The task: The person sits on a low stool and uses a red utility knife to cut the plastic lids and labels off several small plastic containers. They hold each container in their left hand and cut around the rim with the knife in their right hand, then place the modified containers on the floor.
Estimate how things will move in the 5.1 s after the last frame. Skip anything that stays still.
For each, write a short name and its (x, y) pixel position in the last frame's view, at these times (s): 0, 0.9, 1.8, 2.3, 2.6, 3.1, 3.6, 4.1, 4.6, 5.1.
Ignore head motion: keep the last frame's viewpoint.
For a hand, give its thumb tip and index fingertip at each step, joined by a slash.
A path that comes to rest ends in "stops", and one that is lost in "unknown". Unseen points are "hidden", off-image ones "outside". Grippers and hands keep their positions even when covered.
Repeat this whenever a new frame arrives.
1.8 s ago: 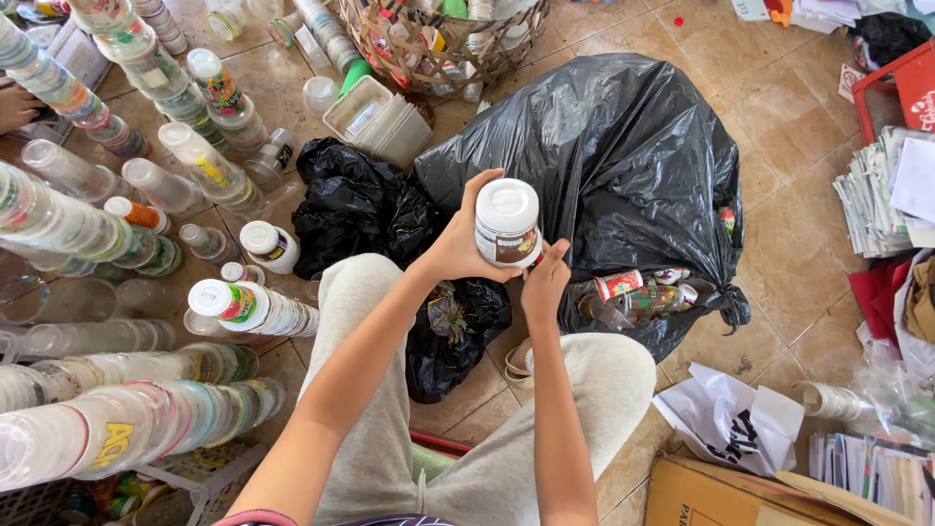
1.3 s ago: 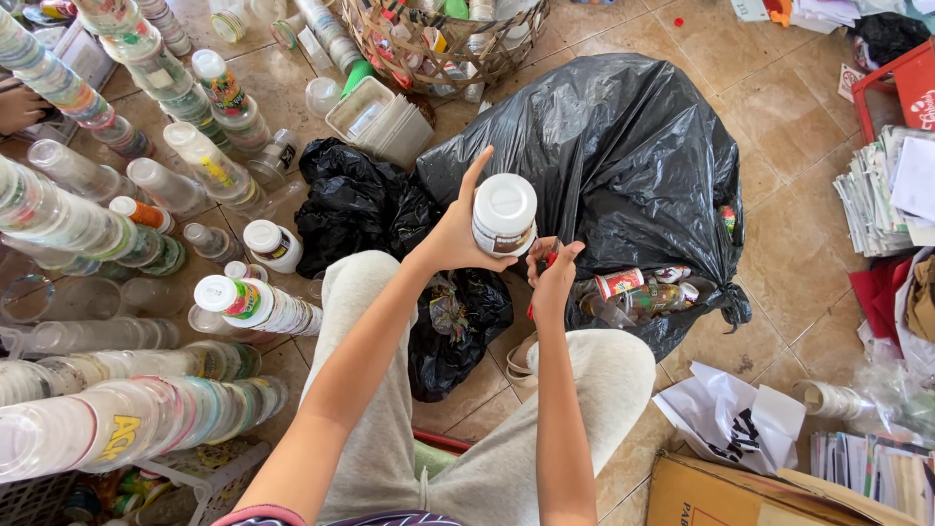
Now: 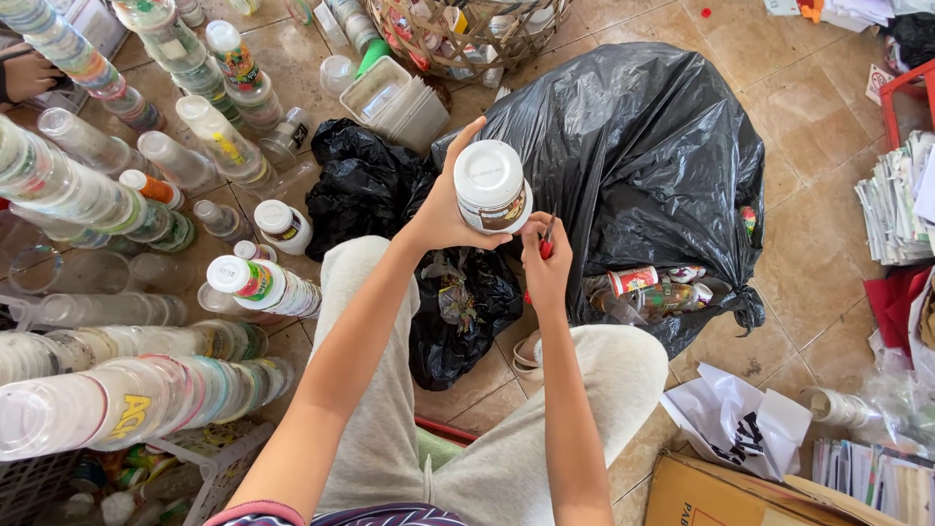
white plastic cup with brown label: (492, 187) (505, 182) (508, 188) (530, 201) (528, 209) (523, 202) (525, 200) (521, 192) stops
red utility knife: (545, 250) (530, 251) (545, 252) (555, 255) (557, 255) (560, 256) (568, 240) (554, 247) (562, 255) (563, 252)
left hand: (507, 239)/(473, 114) (494, 151)/(519, 173) (495, 158)/(524, 175) (542, 192)/(526, 182) (540, 191)/(542, 199) (538, 197)/(523, 189) (535, 194)/(525, 182) (527, 192)/(521, 175) stops
right hand: (531, 224)/(531, 222) (514, 230)/(527, 237) (532, 234)/(533, 243) (545, 244)/(574, 207) (550, 242)/(563, 207) (551, 240)/(558, 208) (562, 230)/(572, 197) (546, 234)/(560, 201) (548, 239)/(564, 205) (552, 244)/(554, 213)

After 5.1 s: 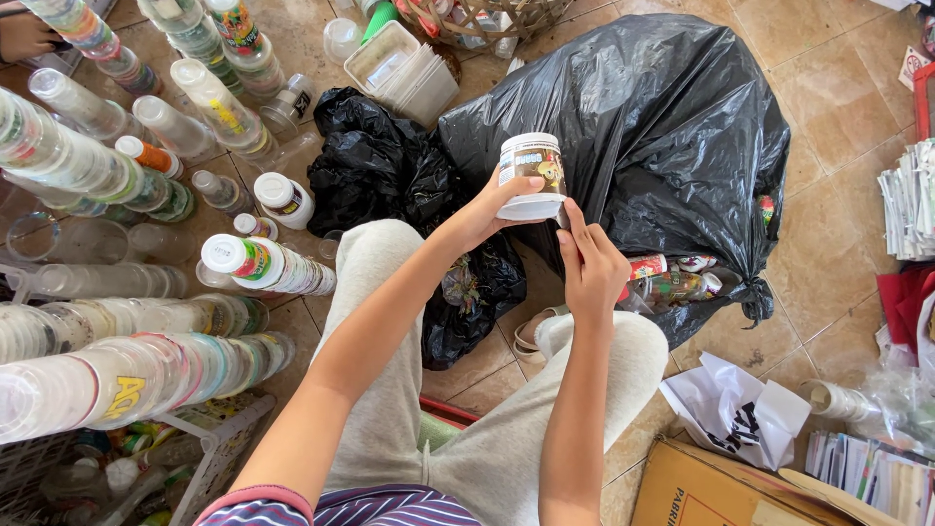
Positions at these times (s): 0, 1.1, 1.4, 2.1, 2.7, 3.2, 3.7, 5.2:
white plastic cup with brown label: (532, 177) (530, 182) (529, 181) (522, 180) (511, 180) (519, 184) (527, 175) (363, 198)
red utility knife: (576, 241) (582, 238) (574, 239) (589, 235) (576, 239) hidden hidden (357, 163)
left hand: (539, 183)/(526, 156) (549, 181)/(522, 167) (549, 181)/(524, 164) (549, 183)/(518, 162) (541, 186)/(507, 160) (540, 188)/(512, 167) (536, 183)/(505, 160) (363, 212)/(284, 194)
right hand: (564, 232)/(568, 199) (572, 227)/(578, 195) (563, 228)/(570, 197) (582, 223)/(588, 193) (567, 223)/(573, 195) (575, 229)/(587, 200) (552, 240)/(561, 210) (325, 197)/(333, 156)

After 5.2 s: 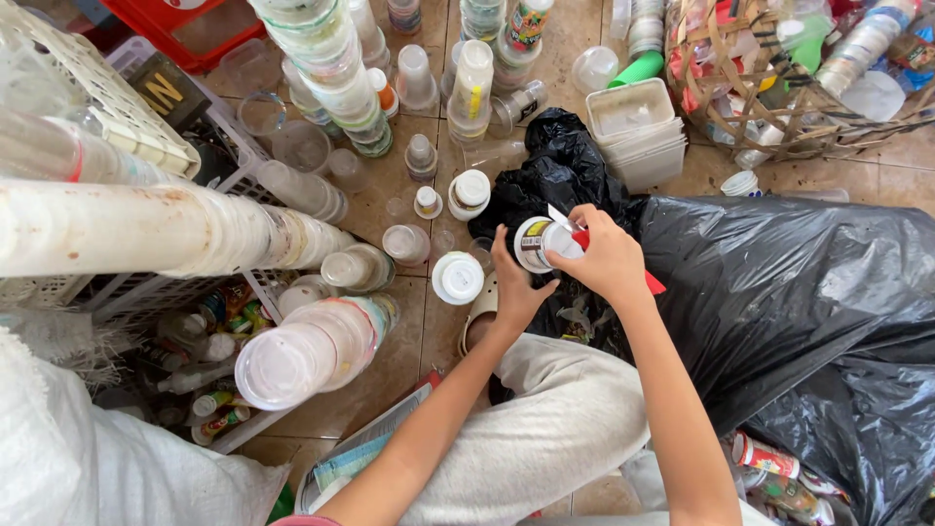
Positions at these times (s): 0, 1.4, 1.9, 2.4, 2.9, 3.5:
white plastic cup with brown label: (544, 244) (454, 186) stops
red utility knife: (592, 245) (630, 281) (754, 404) (654, 441) (635, 434) (733, 472)
left hand: (555, 277)/(503, 225) (579, 290)/(572, 282) (714, 379)/(717, 360) (651, 401)/(647, 388) (623, 388)/(618, 386) (595, 363)/(590, 363)
right hand: (544, 257)/(572, 223) (629, 240)/(637, 231) (793, 374)/(805, 366) (677, 417)/(685, 413) (656, 401)/(657, 407) (753, 457)/(751, 465)

